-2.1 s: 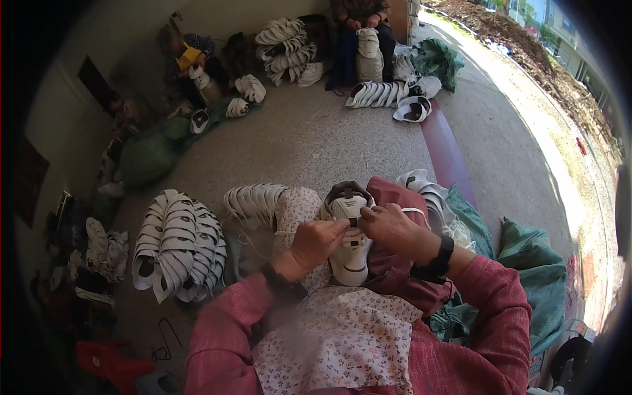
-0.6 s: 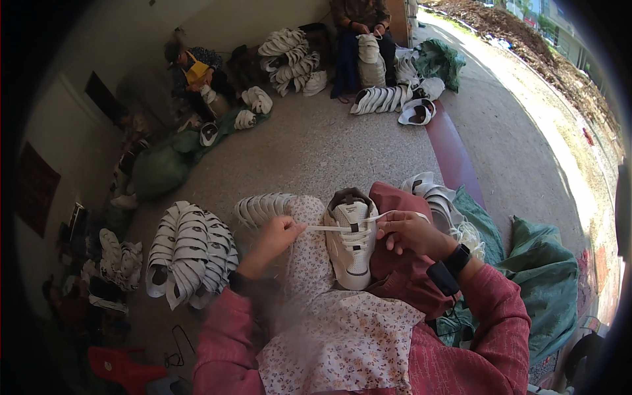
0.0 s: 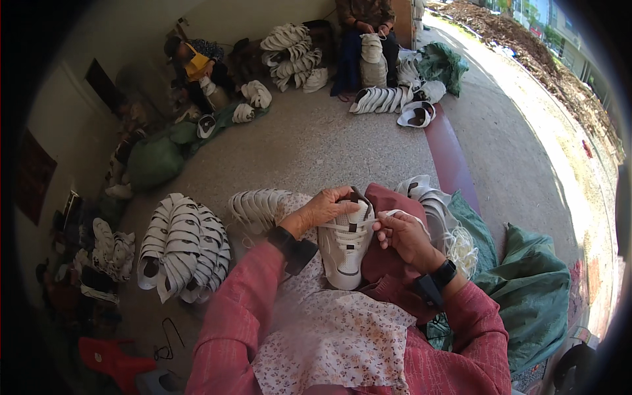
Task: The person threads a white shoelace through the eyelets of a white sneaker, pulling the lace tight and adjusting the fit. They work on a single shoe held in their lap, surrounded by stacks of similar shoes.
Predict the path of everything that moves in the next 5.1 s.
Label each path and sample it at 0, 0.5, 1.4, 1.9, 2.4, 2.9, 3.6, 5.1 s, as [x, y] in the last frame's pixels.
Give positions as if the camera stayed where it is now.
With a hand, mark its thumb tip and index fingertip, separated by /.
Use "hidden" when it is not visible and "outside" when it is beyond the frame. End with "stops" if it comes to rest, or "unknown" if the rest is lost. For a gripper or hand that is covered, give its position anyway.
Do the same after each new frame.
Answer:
left hand: [359, 208]/[360, 205] [346, 211]/[350, 207] [350, 219]/[354, 203] [307, 236]/[323, 241] [292, 217]/[303, 219] [251, 234]/[262, 236] [353, 218]/[356, 212] [356, 226]/[357, 223]
right hand: [385, 213]/[379, 219] [396, 221]/[389, 229] [407, 222]/[399, 227] [462, 207]/[456, 205] [504, 225]/[501, 221] [499, 226]/[496, 224] [376, 221]/[374, 221] [367, 225]/[362, 211]

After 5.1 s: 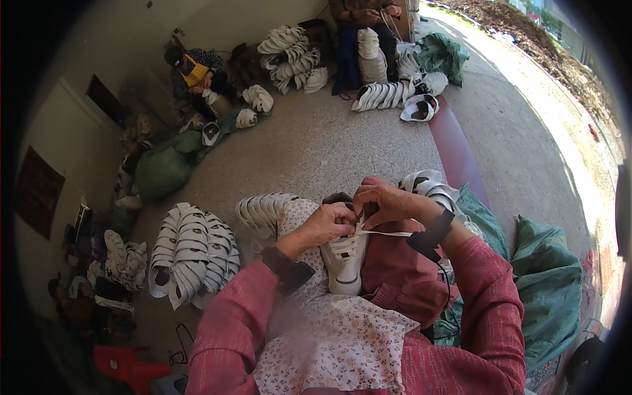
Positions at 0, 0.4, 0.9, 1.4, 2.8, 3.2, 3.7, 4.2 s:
white shoelace: [350, 235] [346, 233] [338, 226] [336, 236] [331, 238] [332, 245] [332, 247] [336, 242]
left hand: [355, 231]/[356, 227] [327, 216]/[324, 214] [207, 202]/[203, 196] [302, 246]/[317, 242] [319, 238]/[320, 239] [323, 239]/[321, 240] [325, 234]/[324, 232] [330, 239]/[325, 231]
right hand: [367, 228]/[361, 215] [367, 226]/[362, 214] [365, 221]/[356, 211] [348, 223]/[353, 216] [335, 245]/[337, 235] [331, 253]/[337, 242] [333, 259]/[336, 247] [338, 234]/[335, 233]

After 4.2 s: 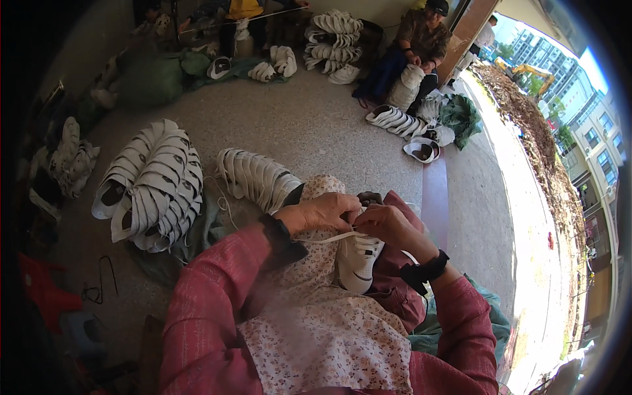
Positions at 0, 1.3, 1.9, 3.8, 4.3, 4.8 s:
white shoelace: [355, 236] [362, 227] stops
left hand: [349, 231]/[348, 221] [363, 237]/[359, 235] [370, 206]/[366, 205] [239, 169]/[250, 171] [236, 175]/[247, 176] [238, 178]/[249, 178]
right hand: [362, 229]/[360, 228] [467, 197]/[468, 197] [454, 215]/[451, 208] [450, 232]/[447, 230] stops

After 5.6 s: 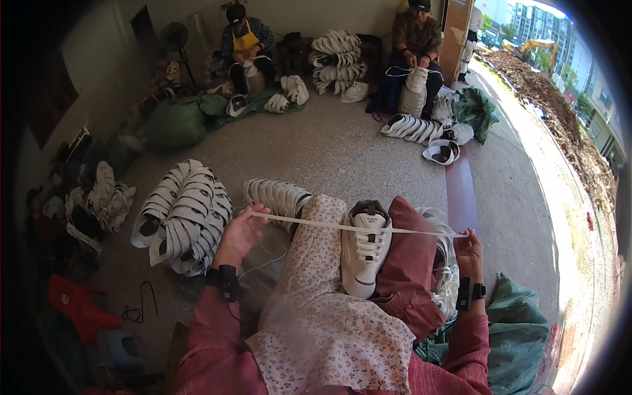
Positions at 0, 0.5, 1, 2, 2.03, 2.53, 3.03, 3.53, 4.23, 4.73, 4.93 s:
left hand: [250, 206]/[262, 208] [367, 220]/[369, 216] [378, 231]/[381, 227] [293, 199]/[293, 195] [293, 202]/[293, 197] [336, 265]/[338, 260] [340, 253]/[343, 250] [316, 210]/[325, 213] [253, 182]/[264, 181] [323, 221]/[326, 227] [345, 230]/[343, 231]
right hand: [473, 227]/[469, 228] [400, 231]/[398, 229] [392, 234]/[392, 237] [412, 215]/[407, 215] [414, 218]/[410, 215] [398, 241]/[397, 236] [395, 223]/[393, 218] [388, 215]/[394, 221] [389, 216]/[388, 215] [366, 225]/[362, 223] [364, 225]/[363, 223]

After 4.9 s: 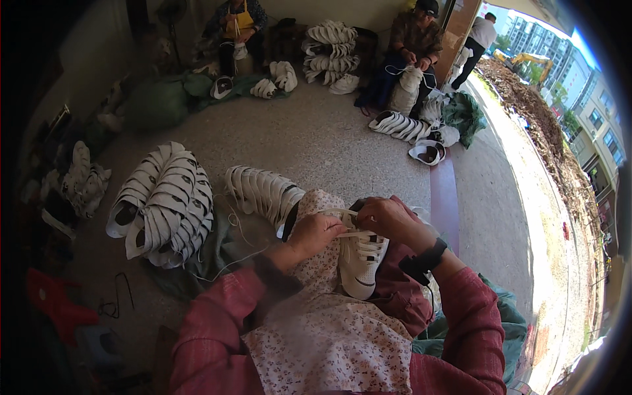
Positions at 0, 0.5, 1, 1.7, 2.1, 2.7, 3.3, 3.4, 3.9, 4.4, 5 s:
white shoelace: [362, 236] [366, 239] [365, 239] [365, 236] [370, 231] stops
left hand: [344, 228]/[340, 229] [353, 226]/[345, 228] [349, 227]/[344, 227] [346, 246]/[343, 240] [351, 223]/[342, 237] [365, 223]/[354, 233] [356, 224]/[355, 216] [353, 233]/[354, 222] [361, 240]/[361, 234] [358, 239]/[357, 234] [362, 240]/[355, 233]
right hand: [363, 224]/[361, 221] [362, 229]/[356, 222] [361, 228]/[358, 223] [380, 221]/[378, 216] [394, 181]/[391, 189] [423, 216]/[418, 214] [398, 228]/[402, 220] [400, 235]/[402, 228] [386, 240]/[384, 237] [381, 239]/[380, 237] [387, 244]/[390, 235]

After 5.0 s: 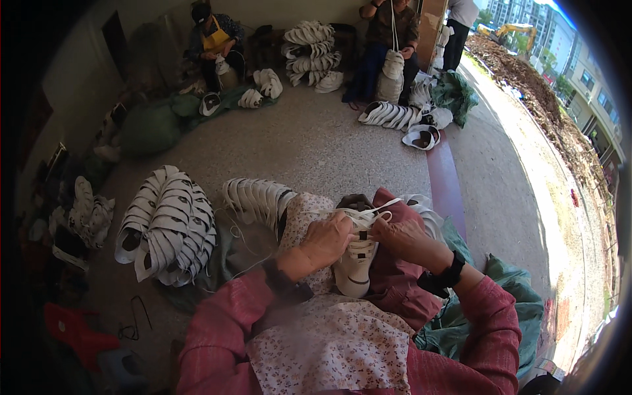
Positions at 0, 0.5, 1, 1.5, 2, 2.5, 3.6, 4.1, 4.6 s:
white sneaker upper with dark lining: [354, 248] [354, 248] [353, 247] [356, 247] [357, 248] [354, 247] [318, 203] [297, 203] [329, 236]
white shoelace: [361, 224] [360, 226] [359, 228] [360, 227] [364, 228] [360, 230] [303, 188] [290, 193] [330, 229]
white sneaker upper with dark lining: hidden hidden hidden hidden hidden hidden [349, 252] [347, 250] [429, 236]
left hand: [352, 238]/[345, 231] [351, 243]/[343, 234] [342, 239]/[340, 227] [346, 232]/[343, 224] [355, 241]/[350, 224] [340, 214]/[340, 205] [291, 172]/[295, 163] [281, 183]/[283, 172] [329, 216]/[333, 206]
right hand: [379, 238]/[382, 229] [377, 245]/[383, 234] [379, 233]/[381, 227] [384, 226]/[386, 224] [387, 226]/[391, 215] [399, 229]/[395, 221] [386, 240]/[384, 242] [374, 222]/[370, 232] [423, 222]/[421, 196]

